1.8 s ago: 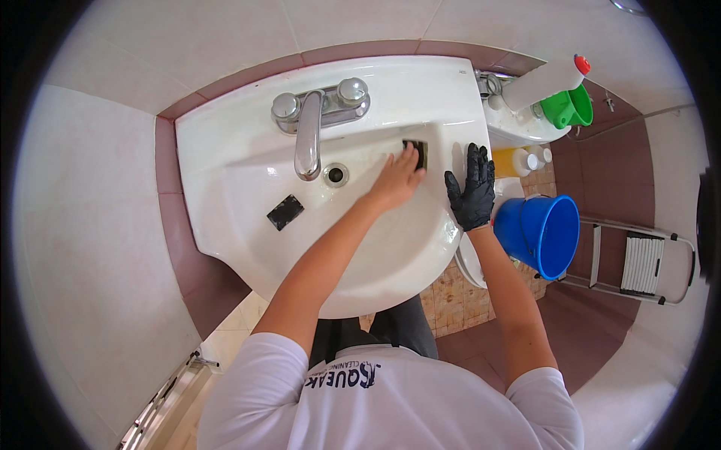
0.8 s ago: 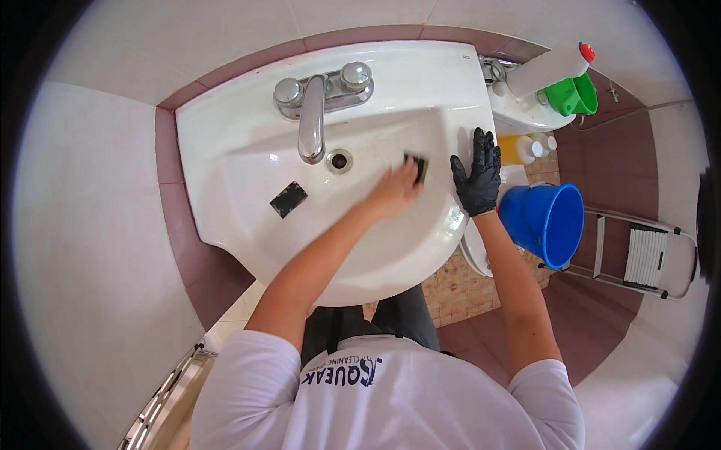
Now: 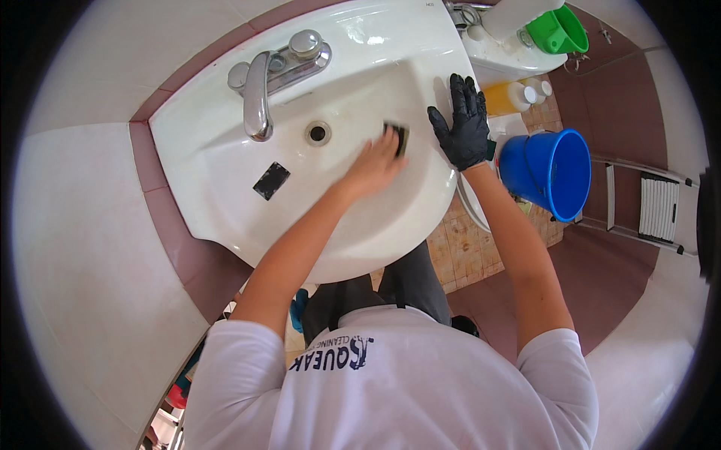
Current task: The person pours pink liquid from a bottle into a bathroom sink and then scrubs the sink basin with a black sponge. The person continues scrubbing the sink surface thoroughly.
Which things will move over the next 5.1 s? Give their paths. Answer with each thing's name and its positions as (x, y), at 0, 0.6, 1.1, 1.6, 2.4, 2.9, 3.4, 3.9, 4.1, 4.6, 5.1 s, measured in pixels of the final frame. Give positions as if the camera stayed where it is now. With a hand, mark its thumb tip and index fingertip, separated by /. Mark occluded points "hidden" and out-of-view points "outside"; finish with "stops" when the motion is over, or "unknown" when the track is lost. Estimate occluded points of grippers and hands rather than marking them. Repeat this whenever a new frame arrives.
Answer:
black scrubbing sponge: (395, 138) (386, 111) (378, 111) (379, 120) (383, 133) (380, 112) (380, 102) (380, 105) (383, 174) (389, 144) (379, 112)
left hand: (402, 162)/(390, 138) (399, 136)/(386, 115) (394, 143)/(379, 122) (391, 152)/(377, 129) (394, 165)/(381, 139) (397, 148)/(382, 122) (396, 138)/(378, 111) (396, 136)/(378, 112) (394, 195)/(381, 167) (401, 168)/(384, 138) (399, 147)/(379, 118)

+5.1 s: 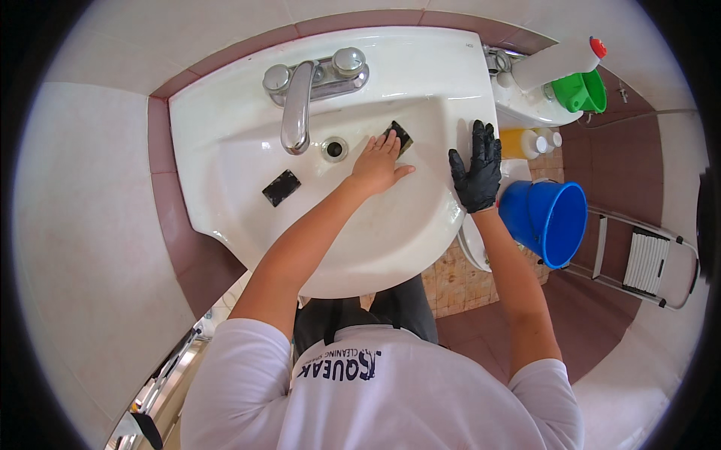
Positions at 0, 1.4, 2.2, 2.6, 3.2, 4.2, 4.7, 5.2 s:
black scrubbing sponge: (398, 138) (397, 134) (403, 174) (350, 210) (375, 192) (423, 188) (343, 185) (268, 163)
worn black rectangular pad: (282, 187) (282, 187) (282, 187) (282, 187) (249, 189) (242, 171) (228, 170) (223, 170)
left hand: (411, 176)/(396, 144) (408, 172)/(396, 146) (411, 204)/(399, 175) (340, 202)/(327, 180) (262, 200)/(253, 188) (245, 166)/(217, 150) (226, 169)/(209, 154) (223, 171)/(213, 152)
right hand: (450, 154)/(477, 124) (450, 151)/(474, 122) (453, 151)/(476, 122) (342, 225)/(345, 208) (358, 213)/(370, 190) (392, 209)/(409, 191) (324, 204)/(333, 183) (261, 188)/(264, 164)

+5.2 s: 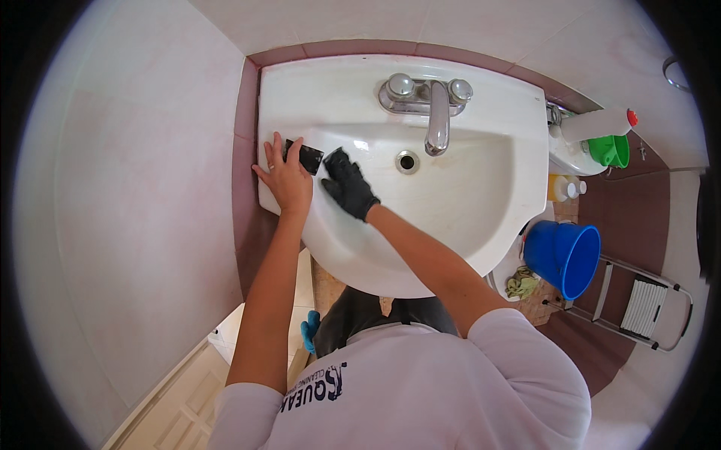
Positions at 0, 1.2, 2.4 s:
black scrubbing sponge: (337, 162) (492, 185) (489, 155)
worn black rectangular pad: (303, 156) (310, 138) (310, 137)
left hand: (297, 158)/(292, 137) (316, 153)/(299, 124) (318, 150)/(299, 121)
right hand: (326, 185)/(331, 162) (466, 220)/(474, 201) (463, 183)/(484, 159)

